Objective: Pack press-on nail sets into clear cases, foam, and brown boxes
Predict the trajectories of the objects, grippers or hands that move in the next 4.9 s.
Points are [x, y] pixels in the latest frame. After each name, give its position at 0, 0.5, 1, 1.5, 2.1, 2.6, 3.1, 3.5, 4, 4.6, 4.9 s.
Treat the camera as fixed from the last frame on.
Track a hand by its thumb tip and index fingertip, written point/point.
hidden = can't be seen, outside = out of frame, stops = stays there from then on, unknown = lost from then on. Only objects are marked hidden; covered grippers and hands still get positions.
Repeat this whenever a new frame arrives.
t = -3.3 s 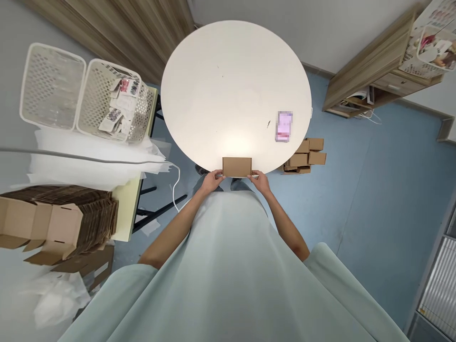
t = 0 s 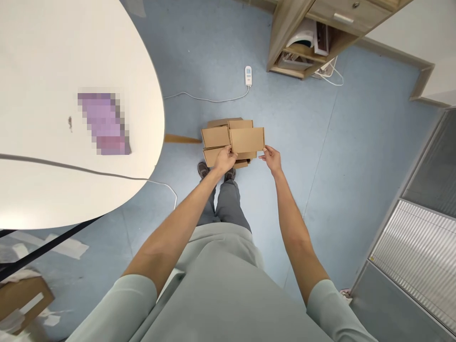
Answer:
folded brown cardboard box: [247, 141] [243, 131] [241, 137] stops
right hand: [262, 146]/[260, 145] [256, 135]/[256, 137] [254, 143]/[255, 142] [259, 165]/[262, 165] [233, 199]/[240, 192] [86, 290]/[120, 260] outside outside unknown

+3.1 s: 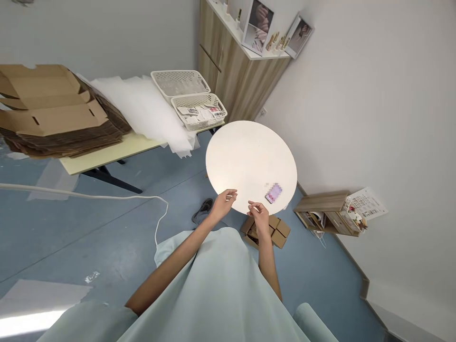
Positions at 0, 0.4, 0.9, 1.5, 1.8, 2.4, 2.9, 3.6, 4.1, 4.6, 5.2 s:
card of dark press-on nails: hidden hidden hidden hidden hidden [197, 106] [238, 136] [244, 144] [244, 139] stops
left hand: [236, 195]/[237, 191] [206, 155]/[206, 154] [202, 127]/[202, 129] [211, 116]/[211, 116] [214, 118]/[212, 118] [206, 104]/[205, 107] [237, 141]/[231, 144] [242, 139]/[243, 148] [241, 141]/[240, 140] [238, 135]/[236, 138] [237, 136]/[234, 140]
right hand: [249, 204]/[250, 207] [229, 168]/[230, 171] [230, 147]/[231, 151] [226, 146]/[228, 154] [225, 150]/[226, 158] [228, 134]/[228, 140] [245, 134]/[242, 141] [253, 139]/[251, 145] [249, 138]/[247, 141] [252, 138]/[250, 142] [251, 134]/[248, 142]

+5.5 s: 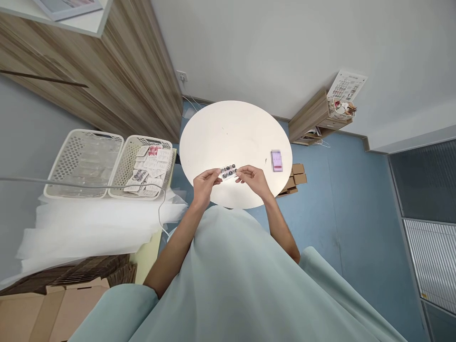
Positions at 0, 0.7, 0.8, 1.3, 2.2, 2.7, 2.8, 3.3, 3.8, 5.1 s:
card of dark press-on nails: [229, 172] [230, 176] [231, 175] [229, 173] [229, 179] [233, 177] [232, 178] [219, 185] [207, 185] [207, 185]
left hand: [221, 168]/[219, 170] [226, 170]/[235, 164] [228, 170]/[233, 164] [227, 169]/[225, 163] [231, 177]/[232, 171] [232, 176]/[228, 174] [231, 177]/[227, 174] [212, 184]/[209, 182] [180, 193]/[178, 190] [103, 181]/[89, 174]
right hand: [236, 172]/[237, 173] [239, 180]/[242, 181] [239, 178]/[243, 179] [231, 180]/[234, 182] [227, 188]/[228, 166] [235, 183]/[234, 165] [234, 184]/[232, 164] [214, 190]/[209, 173] [204, 187]/[200, 172] [165, 179]/[164, 182]

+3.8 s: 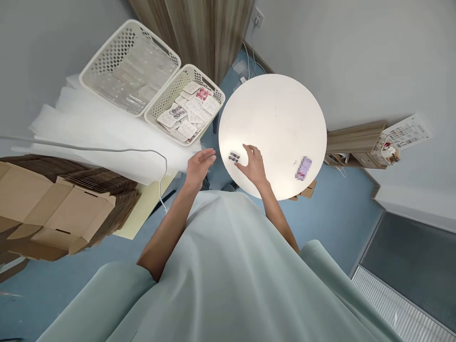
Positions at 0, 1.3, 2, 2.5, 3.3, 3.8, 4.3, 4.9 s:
clear plastic hinged case: hidden hidden hidden hidden [258, 153] [274, 167] [272, 170] [270, 172]
left hand: [218, 156]/[214, 151] [143, 99]/[132, 83] unknown
right hand: [236, 160]/[240, 145] [213, 135]/[210, 138] [216, 138]/[214, 140] [221, 147]/[219, 149] [272, 155]/[270, 153] [282, 171]/[281, 167] [275, 177]/[277, 169] [273, 181]/[270, 168]

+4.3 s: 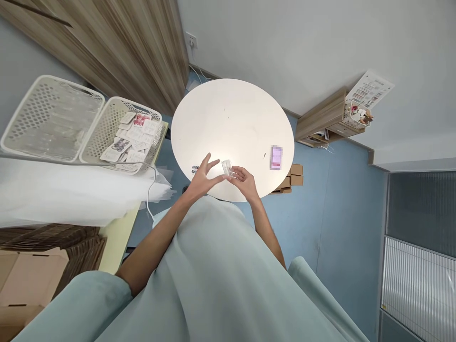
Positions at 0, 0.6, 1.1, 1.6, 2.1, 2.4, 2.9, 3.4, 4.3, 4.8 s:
card of dark press-on nails: [195, 169] [195, 169] [195, 169] [195, 169] [195, 169] [195, 169] [195, 169] [195, 169] [204, 173] [229, 172]
clear plastic hinged case: [224, 170] [221, 173] [221, 174] [220, 176] [221, 175] [221, 168] [212, 167] [220, 169] [245, 175] [242, 172]
left hand: [226, 175]/[214, 150] [225, 177]/[212, 158] [222, 178]/[216, 159] [212, 167]/[207, 155] [211, 176]/[208, 164] [210, 179]/[207, 165] [203, 180]/[198, 168] [200, 174]/[189, 170] [203, 173]/[195, 173] [224, 171]/[220, 172]
right hand: [227, 176]/[231, 168] [221, 181]/[223, 169] [226, 180]/[225, 172] [225, 183]/[226, 173] [229, 175]/[232, 171] [236, 156]/[234, 163] [219, 160]/[220, 167] [224, 166]/[226, 172] [250, 174]/[249, 178] [247, 170]/[247, 175]

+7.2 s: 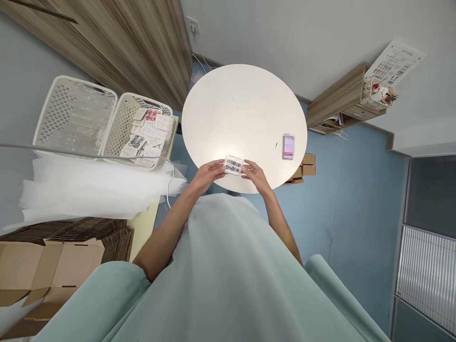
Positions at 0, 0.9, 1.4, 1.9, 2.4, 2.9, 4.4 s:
card of dark press-on nails: [233, 166] [208, 165] stops
clear plastic hinged case: [233, 165] [208, 165] [208, 166] [206, 164] stops
white foam sheet: hidden hidden hidden hidden [83, 186] [77, 187] [246, 166]
left hand: [228, 167]/[226, 162] [204, 167]/[201, 162] [202, 171]/[203, 164] [192, 174]/[194, 167] [140, 187]/[133, 181] [134, 186]/[136, 182] [248, 164]/[253, 153]
right hand: [240, 168]/[241, 161] [212, 172]/[215, 168] [213, 170]/[213, 168] [210, 169]/[210, 167] [170, 179]/[169, 177] [159, 184]/[159, 183] [249, 161]/[241, 162]

